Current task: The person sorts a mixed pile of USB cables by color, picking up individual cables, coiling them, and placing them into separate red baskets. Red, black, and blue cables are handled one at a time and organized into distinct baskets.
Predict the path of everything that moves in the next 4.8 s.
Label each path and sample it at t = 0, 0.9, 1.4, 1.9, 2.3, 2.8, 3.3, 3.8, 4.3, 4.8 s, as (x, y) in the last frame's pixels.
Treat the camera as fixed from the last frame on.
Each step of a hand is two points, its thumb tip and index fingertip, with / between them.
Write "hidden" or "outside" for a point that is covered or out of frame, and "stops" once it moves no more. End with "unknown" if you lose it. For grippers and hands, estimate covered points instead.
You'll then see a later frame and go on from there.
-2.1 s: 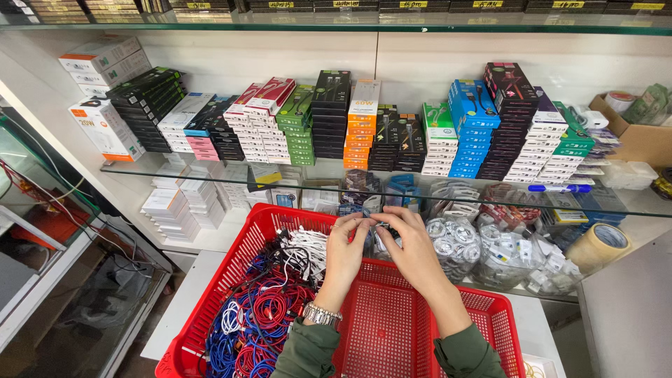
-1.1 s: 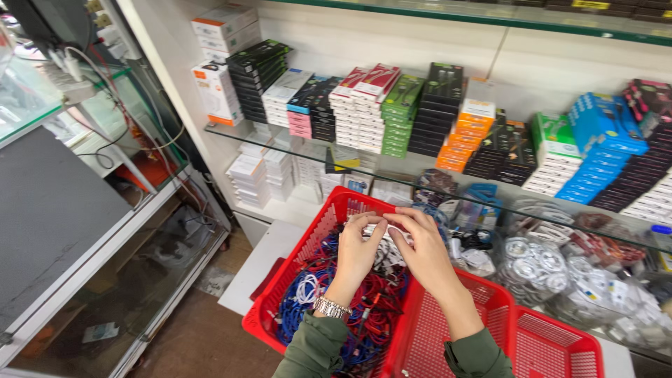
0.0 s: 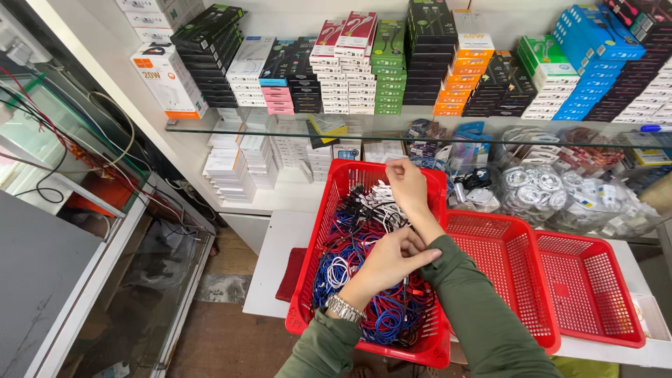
red USB cable: (381, 260) (381, 260) (381, 260) (381, 260) (381, 260) (381, 260) (381, 260) (381, 260) (381, 260) (378, 240)
left hand: (431, 255)/(420, 254) (486, 313)/(507, 294) (343, 168)/(348, 165) (309, 166)/(319, 166) (278, 165)/(300, 151) (363, 154)/(376, 150) (370, 202)/(368, 195) (346, 232)/(348, 229) (362, 246)/(361, 241) (367, 237)/(363, 235)
right hand: (389, 168)/(391, 166) (456, 147)/(449, 145) (370, 175)/(366, 177) (303, 252)/(315, 251) (324, 230)/(306, 237) (379, 161)/(372, 163) (378, 204)/(380, 188) (368, 240)/(371, 211) (387, 230)/(387, 215) (407, 217)/(405, 212)

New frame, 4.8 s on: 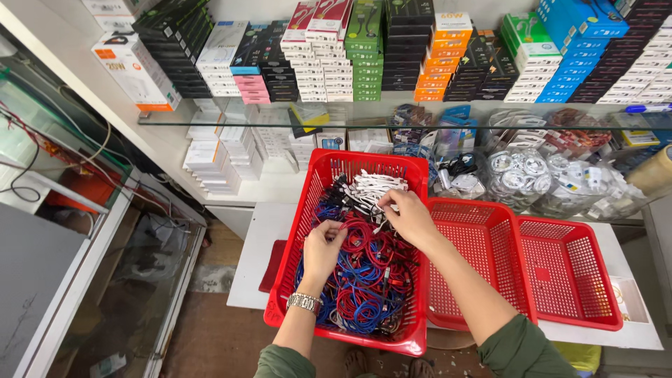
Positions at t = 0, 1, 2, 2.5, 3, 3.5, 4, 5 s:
red USB cable: (357, 234) (352, 223) (383, 210) (412, 223) (415, 227) (419, 214) (418, 213) (464, 194)
left hand: (344, 232)/(341, 230) (290, 220)/(294, 214) (356, 189)/(358, 204) (397, 210)/(394, 184) (407, 205)/(401, 211) (410, 198)/(409, 202) (383, 188)/(388, 181) (430, 210)/(432, 200)
right hand: (385, 210)/(383, 205) (431, 170)/(422, 168) (393, 190)/(386, 196) (405, 217)/(403, 214) (411, 245)/(408, 248) (422, 215)/(414, 222) (435, 216)/(427, 222) (476, 172)/(470, 184)

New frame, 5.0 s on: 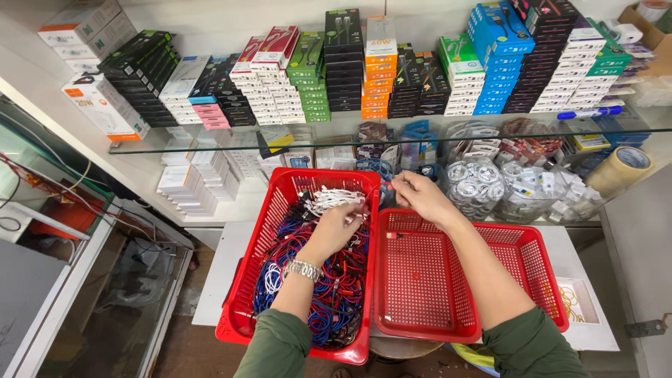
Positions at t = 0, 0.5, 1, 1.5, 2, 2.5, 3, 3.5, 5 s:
red USB cable: (376, 202) (372, 207) (404, 244) (398, 239) (388, 226) (352, 203) (342, 235) (352, 201) (338, 213)
left hand: (360, 219)/(364, 209) (325, 191)/(320, 170) (318, 211)/(321, 213) (326, 203)/(331, 212) (329, 208)/(333, 226) (307, 159)/(320, 164) (347, 178)/(349, 185) (339, 180)/(349, 177) (343, 198)/(344, 196)
right hand: (395, 181)/(393, 192) (395, 220)/(390, 198) (435, 195)/(433, 199) (397, 197)/(390, 196) (419, 184)/(425, 171) (387, 218)/(381, 225) (334, 267)/(331, 275) (362, 218)/(356, 231) (348, 248)/(343, 249)

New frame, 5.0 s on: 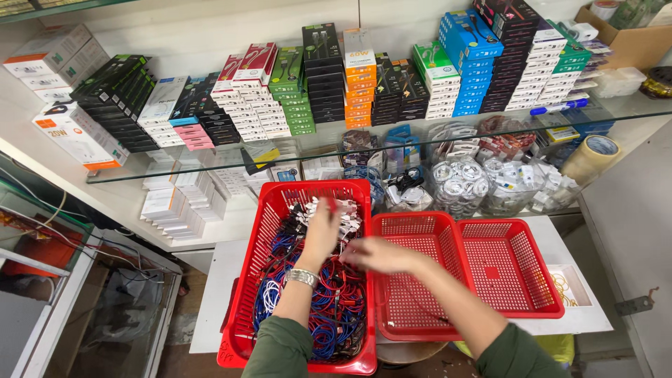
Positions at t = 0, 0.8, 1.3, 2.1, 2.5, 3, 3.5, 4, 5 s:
red USB cable: (336, 223) (365, 225) (358, 226) (390, 217) (403, 231) (434, 208) (419, 215) (425, 228) (409, 236)
left hand: (340, 207)/(341, 205) (364, 206)/(359, 203) (363, 227)/(351, 230) (377, 202)/(390, 203) (409, 231)/(397, 234) (445, 196)/(453, 204) (405, 191)/(411, 196) (416, 212)/(419, 228) (402, 236)/(405, 232)
right hand: (349, 256)/(343, 258) (368, 260)/(360, 258) (392, 205)/(387, 220) (391, 237)/(393, 246) (435, 240)/(433, 250) (440, 226)/(435, 224) (430, 233)/(424, 234) (435, 217)/(420, 208) (427, 220)/(420, 218)

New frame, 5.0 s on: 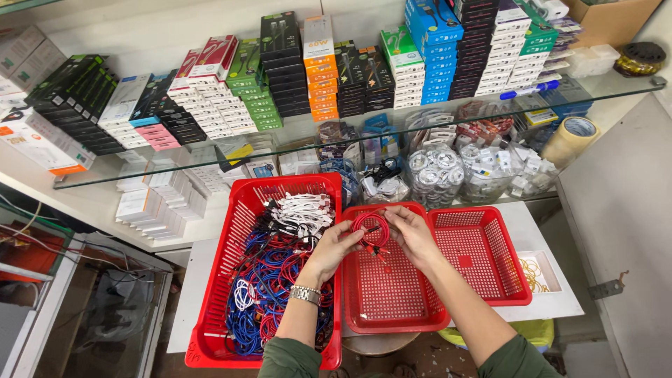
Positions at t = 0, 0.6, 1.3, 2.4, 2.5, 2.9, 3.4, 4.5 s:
red USB cable: (371, 231) (388, 240) (458, 225) (448, 240) stops
dark gray USB cable: hidden hidden hidden hidden hidden hidden (269, 171) (307, 206)
left hand: (362, 232)/(367, 227) (382, 237)/(379, 229) (447, 224)/(441, 206) (347, 208)/(349, 205) (316, 216)/(320, 212) (235, 262)/(242, 256) (252, 244)/(264, 252) (281, 233)/(294, 229)
right hand: (391, 214)/(385, 212) (403, 219)/(396, 217) (465, 225)/(462, 219) (364, 210)/(359, 206) (344, 217)/(338, 214) (271, 284)/(277, 275) (273, 173)/(267, 178) (295, 177)/(292, 188)

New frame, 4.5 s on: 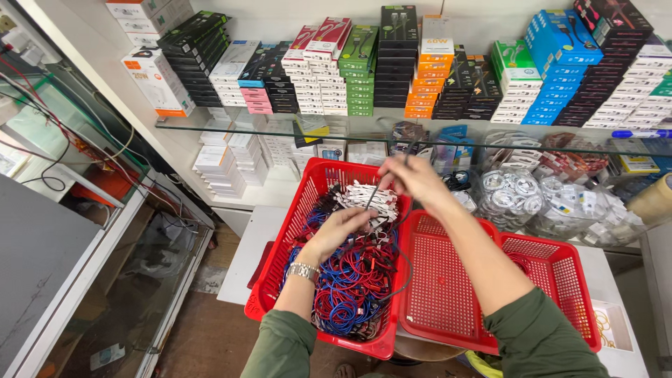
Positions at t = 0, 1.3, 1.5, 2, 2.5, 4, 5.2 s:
dark gray USB cable: (397, 194) (453, 241) (425, 223) (379, 239) (391, 224) (370, 199) (401, 230)
left hand: (366, 215)/(376, 214) (367, 191)/(367, 208) (364, 198)/(374, 199) (345, 189)/(356, 188) (372, 201)/(385, 216) (388, 191)/(391, 198) (393, 221)/(401, 222)
right hand: (393, 163)/(386, 174) (419, 193)/(413, 194) (403, 203)/(400, 205) (382, 253)/(380, 257) (411, 208)/(404, 210) (378, 251)/(368, 251) (412, 223)/(407, 222)

